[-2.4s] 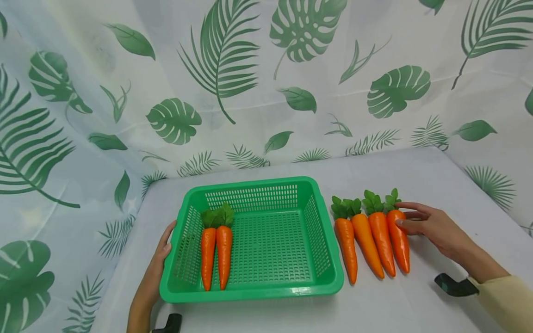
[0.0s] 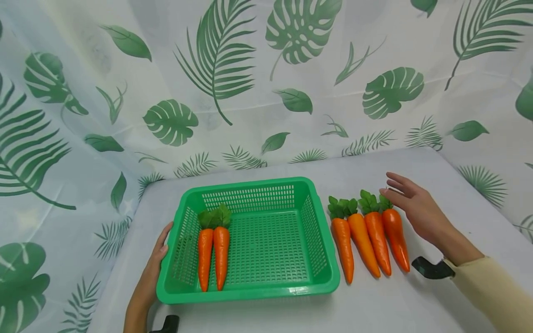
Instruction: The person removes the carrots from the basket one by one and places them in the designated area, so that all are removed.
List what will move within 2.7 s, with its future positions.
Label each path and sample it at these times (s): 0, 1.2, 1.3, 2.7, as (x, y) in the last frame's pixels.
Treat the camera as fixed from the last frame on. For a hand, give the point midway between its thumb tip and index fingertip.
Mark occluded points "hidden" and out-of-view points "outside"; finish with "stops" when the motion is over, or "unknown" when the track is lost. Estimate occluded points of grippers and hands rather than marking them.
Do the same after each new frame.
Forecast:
right hand: (392, 181) (354, 168) (349, 167) (290, 178)

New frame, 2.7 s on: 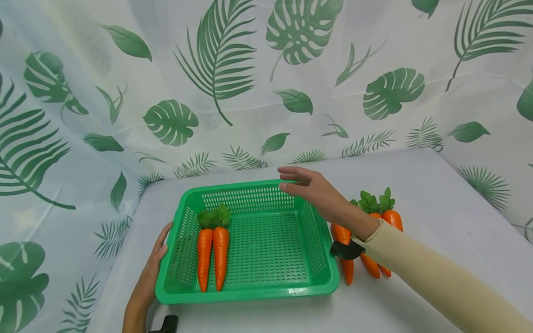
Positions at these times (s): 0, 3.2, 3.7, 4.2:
right hand: (289, 179) (225, 235) stops

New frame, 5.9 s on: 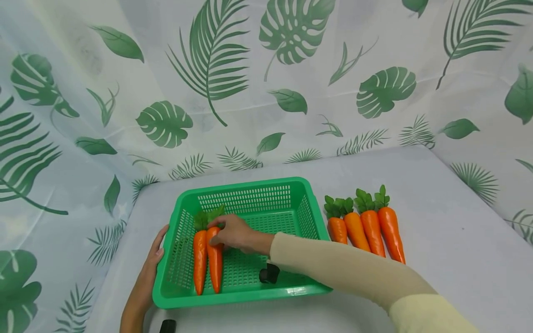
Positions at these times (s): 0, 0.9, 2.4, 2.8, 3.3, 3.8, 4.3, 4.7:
orange toy carrot: (216, 255) (213, 255) (238, 241) (245, 236) (254, 231) (269, 224) (279, 220) (292, 217)
right hand: (218, 236) (215, 233) (240, 219) (248, 213) (259, 207) (273, 199) (284, 195) (296, 191)

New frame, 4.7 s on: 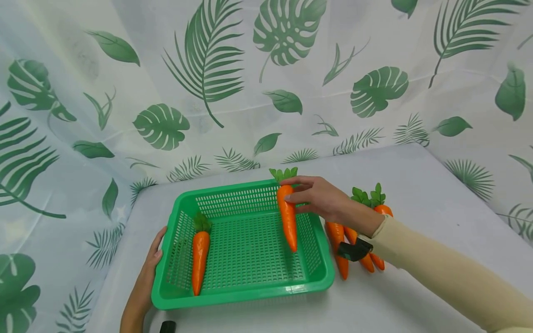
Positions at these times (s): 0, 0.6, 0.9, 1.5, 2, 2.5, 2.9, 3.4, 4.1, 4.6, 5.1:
orange toy carrot: (288, 216) (309, 211) (320, 211) (344, 214) (365, 215) (384, 218) (400, 219) (412, 224) (407, 229) stops
right hand: (292, 191) (312, 186) (322, 186) (344, 191) (364, 191) (386, 193) (399, 195) (411, 201) (406, 207) stops

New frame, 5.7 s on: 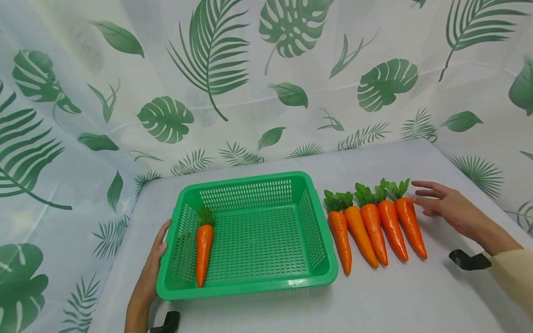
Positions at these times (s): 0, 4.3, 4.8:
right hand: (420, 191) (297, 170) (282, 174)

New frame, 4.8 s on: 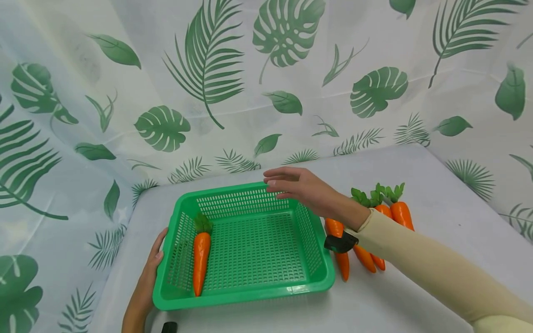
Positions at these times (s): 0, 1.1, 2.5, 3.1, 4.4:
right hand: (277, 180) (237, 209) (214, 246) (209, 244) (201, 242)

